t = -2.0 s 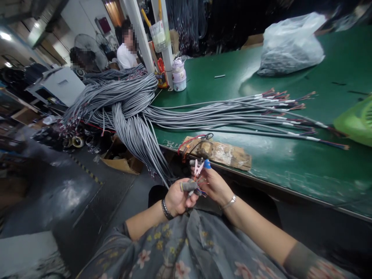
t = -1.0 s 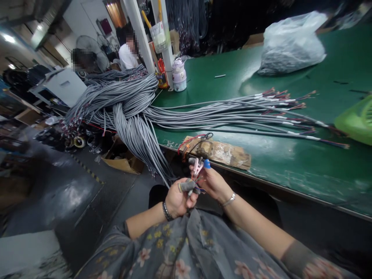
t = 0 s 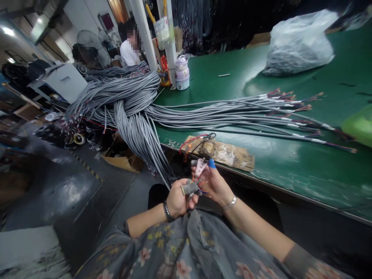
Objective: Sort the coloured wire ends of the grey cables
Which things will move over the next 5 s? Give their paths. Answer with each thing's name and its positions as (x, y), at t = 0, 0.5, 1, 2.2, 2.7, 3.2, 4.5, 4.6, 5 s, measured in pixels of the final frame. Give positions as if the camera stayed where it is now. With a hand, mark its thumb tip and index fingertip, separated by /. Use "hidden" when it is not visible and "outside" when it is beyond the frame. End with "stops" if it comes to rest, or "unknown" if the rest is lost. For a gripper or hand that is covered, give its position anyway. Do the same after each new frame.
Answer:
grey cable with fanned coloured wires: (194, 190) (194, 188) (194, 188) (194, 187) (191, 186) (192, 185) (191, 182) stops
right hand: (207, 159)/(196, 164) (204, 161)/(195, 165) (206, 159)/(196, 165) (203, 161)/(194, 166) (202, 162)/(197, 166) (201, 160)/(197, 164) (201, 159)/(195, 164) (201, 158)/(196, 164) (207, 165)/(196, 172)

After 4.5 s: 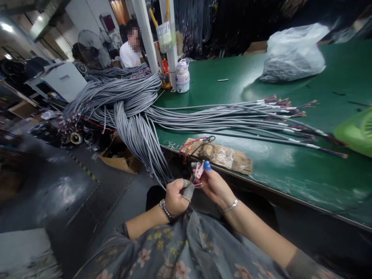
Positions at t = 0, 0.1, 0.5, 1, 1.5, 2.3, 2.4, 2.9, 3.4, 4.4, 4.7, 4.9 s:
grey cable with fanned coloured wires: (191, 184) (191, 185) (188, 185) (191, 193) (190, 189) (185, 189) (184, 189) (184, 188) (184, 187) (189, 189) stops
left hand: (195, 186)/(194, 190) (195, 186)/(194, 190) (193, 187)/(191, 192) (201, 197)/(195, 199) (198, 187)/(194, 193) (190, 183)/(189, 191) (189, 182)/(188, 191) (188, 181)/(185, 188) (189, 182)/(187, 189) (196, 186)/(194, 192) (195, 183)/(192, 189) (195, 181)/(192, 188)
right hand: (200, 161)/(195, 166) (200, 160)/(195, 166) (207, 167)/(195, 175) (192, 190)/(193, 191) (195, 186)/(196, 189) (189, 182)/(194, 187) (189, 182)/(193, 187) (190, 186)/(194, 189) (208, 169)/(201, 179) (207, 159)/(194, 168) (203, 163)/(196, 167) (204, 163)/(200, 171)

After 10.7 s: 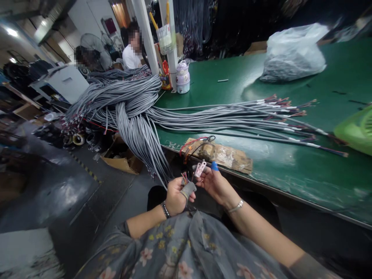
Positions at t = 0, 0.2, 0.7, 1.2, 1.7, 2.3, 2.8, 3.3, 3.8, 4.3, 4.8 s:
grey cable with fanned coloured wires: (187, 183) (189, 182) (187, 183) (189, 180) (188, 189) (169, 148) hidden hidden hidden hidden hidden
bunch of grey cables: hidden hidden hidden hidden hidden hidden hidden (204, 120) (195, 121) (165, 79) (194, 125)
left hand: (197, 182)/(193, 189) (201, 181)/(196, 187) (195, 183)/(192, 189) (191, 182)/(189, 188) (192, 192)/(192, 192) (168, 150)/(170, 142) (171, 133)/(172, 127) (176, 134)/(174, 126) (176, 131)/(178, 127) (159, 95)/(160, 97) (176, 131)/(178, 125)
right hand: (209, 162)/(197, 169) (203, 159)/(195, 166) (205, 157)/(196, 166) (201, 160)/(196, 164) (209, 164)/(199, 169) (254, 143)/(254, 149) (255, 139)/(254, 147) (253, 137)/(250, 145) (253, 138)/(250, 146) (252, 139)/(245, 143) (249, 139)/(247, 144)

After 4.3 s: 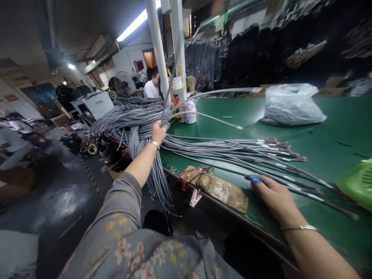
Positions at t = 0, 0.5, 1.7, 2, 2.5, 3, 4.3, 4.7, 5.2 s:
bunch of grey cables: (174, 113) (198, 153) (197, 129) (229, 93) (88, 198) (171, 193) (159, 238) (172, 199) (183, 207)
left hand: (168, 125)/(169, 126) (180, 156)/(183, 151) (179, 132)/(180, 128) (209, 108)/(210, 106) (141, 164)/(145, 154) (184, 205)/(179, 210) (175, 239)/(175, 212) (185, 209)/(181, 197) (192, 223)/(190, 209)
right hand: (248, 177)/(244, 180) (246, 176)/(245, 181) (246, 175)/(249, 182) (248, 176)/(249, 182) (250, 177)/(251, 182) (249, 179)/(254, 187) (167, 211)/(175, 221) (184, 206)/(181, 202) (181, 213)/(187, 223)

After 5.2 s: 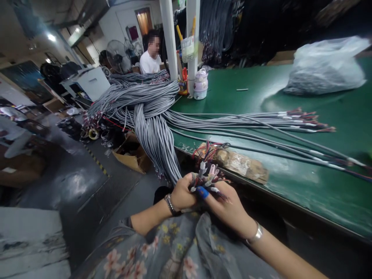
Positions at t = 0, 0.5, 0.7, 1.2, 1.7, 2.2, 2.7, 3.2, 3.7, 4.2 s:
bunch of grey cables: (199, 182) (145, 176) (134, 181) (188, 194) (135, 175) (127, 177) (130, 191) (123, 170) (132, 167) (120, 179)
single grey cable with white sleeve: hidden hidden hidden hidden hidden hidden hidden (140, 180) (145, 172) (181, 142)
left hand: (210, 195)/(206, 183) (160, 179)/(168, 185) (149, 178)/(154, 181) (199, 210)/(202, 202) (130, 167)/(146, 170) (127, 172)/(143, 172) unknown
right hand: (201, 187)/(207, 196) (210, 194)/(217, 207) (213, 193)/(223, 209) (191, 190)/(188, 194) (180, 181)/(176, 175) (168, 182)/(166, 178) (167, 182)/(166, 182) (170, 175)/(164, 174) (168, 174)/(165, 174) (179, 171)/(174, 174)

